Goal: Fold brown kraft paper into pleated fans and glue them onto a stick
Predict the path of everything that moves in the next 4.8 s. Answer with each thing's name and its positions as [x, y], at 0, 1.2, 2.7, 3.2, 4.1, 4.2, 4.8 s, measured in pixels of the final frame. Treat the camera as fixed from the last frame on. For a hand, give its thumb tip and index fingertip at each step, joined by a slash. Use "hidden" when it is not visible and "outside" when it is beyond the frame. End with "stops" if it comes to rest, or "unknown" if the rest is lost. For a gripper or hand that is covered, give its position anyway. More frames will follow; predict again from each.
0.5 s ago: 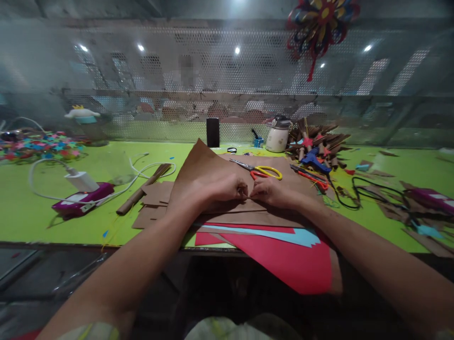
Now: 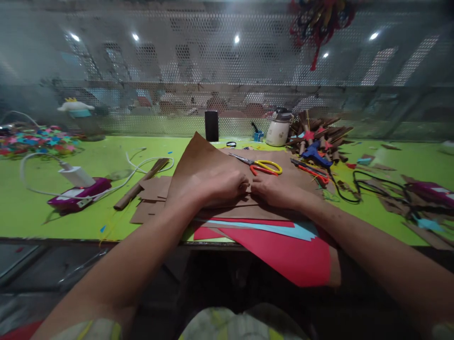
pleated brown kraft paper piece: [249, 189] [254, 190] [252, 175] [255, 166] [248, 177] [247, 180] [246, 191]
right hand: [255, 192]/[256, 195] [264, 192]/[265, 195] [253, 173]/[261, 179] [269, 161]/[267, 161] [252, 181]/[251, 186] [251, 183]/[247, 187] [249, 193]/[250, 195]

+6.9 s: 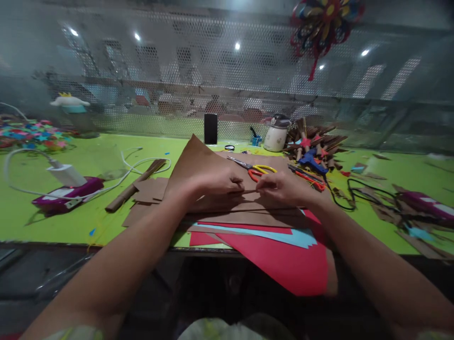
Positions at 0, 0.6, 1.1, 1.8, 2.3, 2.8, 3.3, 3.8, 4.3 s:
left hand: [242, 191]/[240, 196] [252, 190]/[251, 195] [253, 189]/[249, 193] [252, 189]/[249, 190] [253, 188]/[250, 191] [254, 192]/[249, 194] [252, 192]/[248, 195] [248, 193]/[243, 199] [251, 193]/[248, 197]
right hand: [262, 191]/[259, 193] [263, 186]/[260, 184] [265, 182]/[259, 183] [265, 183]/[258, 183] [263, 189]/[255, 187] [262, 189]/[255, 185] [255, 186]/[262, 194] [260, 185]/[266, 193] [258, 187]/[267, 196]

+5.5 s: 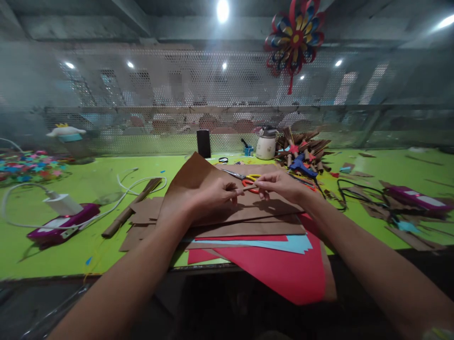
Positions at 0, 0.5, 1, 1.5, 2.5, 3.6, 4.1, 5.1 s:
left hand: [245, 192]/[239, 202] [245, 191]/[240, 200] [245, 192]/[240, 201] [247, 188]/[247, 200] [248, 192]/[249, 202] [248, 191]/[242, 203] stops
right hand: [256, 185]/[254, 192] [257, 184]/[258, 192] [256, 184]/[256, 192] [258, 180]/[253, 186] [258, 184]/[252, 177] stops

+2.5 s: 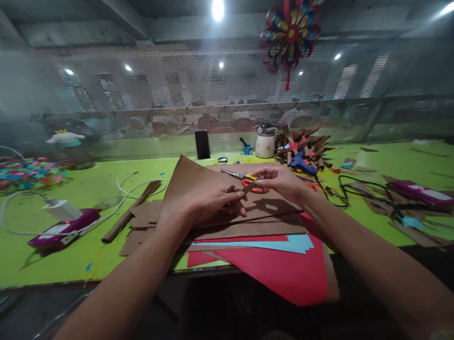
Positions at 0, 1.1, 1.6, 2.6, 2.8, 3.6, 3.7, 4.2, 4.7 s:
left hand: [247, 193]/[248, 203] [246, 192]/[241, 203] [246, 194]/[241, 202] [245, 193]/[242, 201] [247, 194]/[244, 200] [247, 187]/[243, 194] stops

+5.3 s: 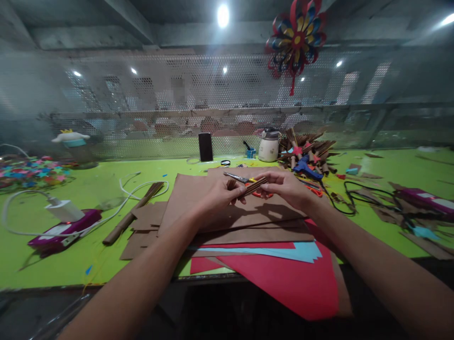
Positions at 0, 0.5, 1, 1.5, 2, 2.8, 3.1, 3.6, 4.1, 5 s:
pleated brown kraft paper piece: [253, 187] [253, 188] [252, 189] [253, 190] [250, 193] [249, 190] [249, 189] [249, 190] [251, 187] [245, 195]
left hand: [253, 187]/[250, 197] [253, 188]/[252, 198] [251, 188]/[248, 199] [252, 194]/[249, 200] [251, 194]/[247, 199] [246, 188]/[244, 197] stops
right hand: [262, 188]/[253, 180] [263, 189]/[254, 180] [263, 185]/[256, 183] [260, 185]/[257, 189] [258, 195]/[251, 183] [259, 196]/[252, 170] [259, 194]/[253, 169] [259, 195]/[252, 171] [254, 197]/[247, 178] [256, 190]/[253, 191]

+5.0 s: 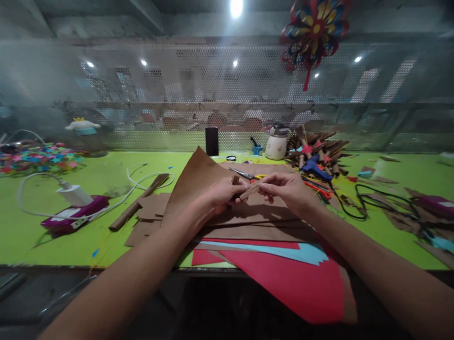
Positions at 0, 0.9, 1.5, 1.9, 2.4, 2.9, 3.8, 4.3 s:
pleated brown kraft paper piece: [250, 191] [254, 185] [257, 185] [257, 185] [256, 184] [256, 184] [258, 181] [261, 189]
left hand: [254, 187]/[247, 191] [253, 186]/[249, 192] [257, 187]/[246, 189] [253, 183]/[245, 187] [249, 179]/[244, 186] [249, 179]/[248, 184] [250, 179]/[247, 188] [254, 182]/[250, 188]
right hand: [262, 186]/[259, 187] [264, 184]/[261, 186] [261, 187]/[261, 170] [258, 192]/[257, 177] [258, 191]/[256, 175] [259, 190]/[256, 185] [265, 183]/[260, 180] [268, 176]/[269, 179]

